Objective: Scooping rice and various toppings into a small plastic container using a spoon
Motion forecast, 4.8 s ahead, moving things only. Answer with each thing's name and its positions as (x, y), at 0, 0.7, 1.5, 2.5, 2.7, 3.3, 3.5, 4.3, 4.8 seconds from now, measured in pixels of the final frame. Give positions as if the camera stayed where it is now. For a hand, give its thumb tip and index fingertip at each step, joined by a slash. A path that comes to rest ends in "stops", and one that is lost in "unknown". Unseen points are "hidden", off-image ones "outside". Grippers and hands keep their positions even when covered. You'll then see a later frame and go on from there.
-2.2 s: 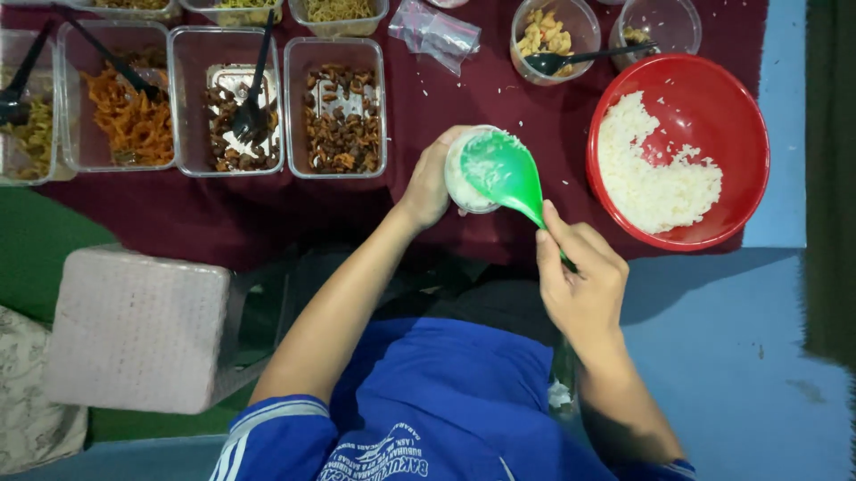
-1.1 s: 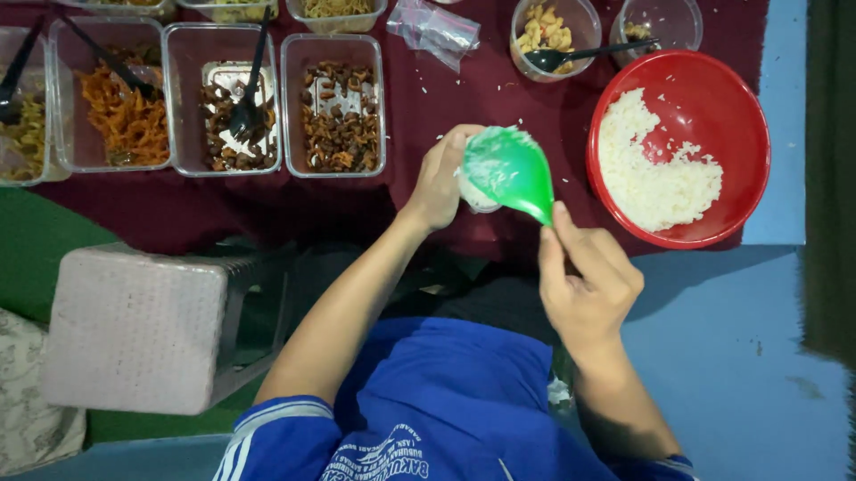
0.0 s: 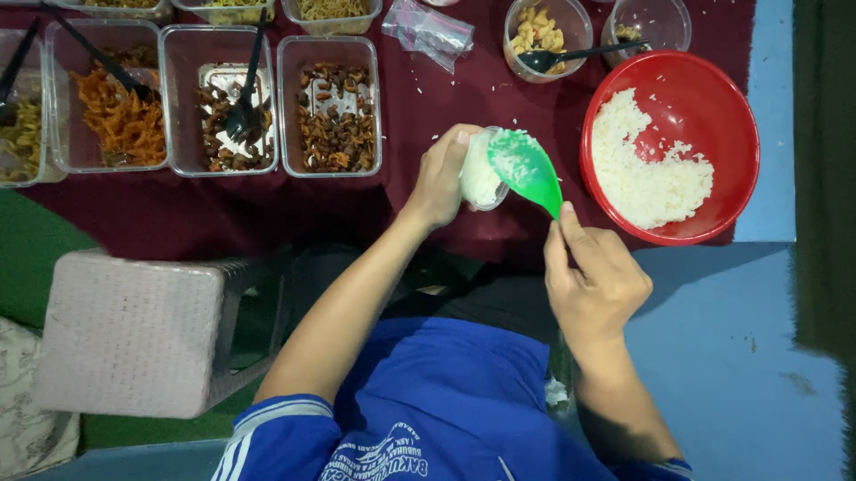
green plastic rice spoon: (532, 179) (511, 188) (504, 189) (504, 182) (501, 177) (504, 177) (505, 179) (512, 187) (516, 186)
left hand: (462, 132)/(488, 139) (471, 134)/(487, 137) (442, 133)/(482, 132) (444, 129)/(482, 138) (429, 129)/(479, 153) (436, 126)/(482, 152) (437, 128)/(484, 140) (439, 133)/(484, 133) (442, 136)/(487, 134)
right hand: (562, 218)/(560, 208) (546, 231)/(547, 220) (543, 222)/(542, 205) (535, 216)/(537, 190) (529, 212)/(531, 185) (533, 208)/(527, 187) (534, 212)/(527, 194) (537, 221)/(535, 204) (541, 217)/(540, 203)

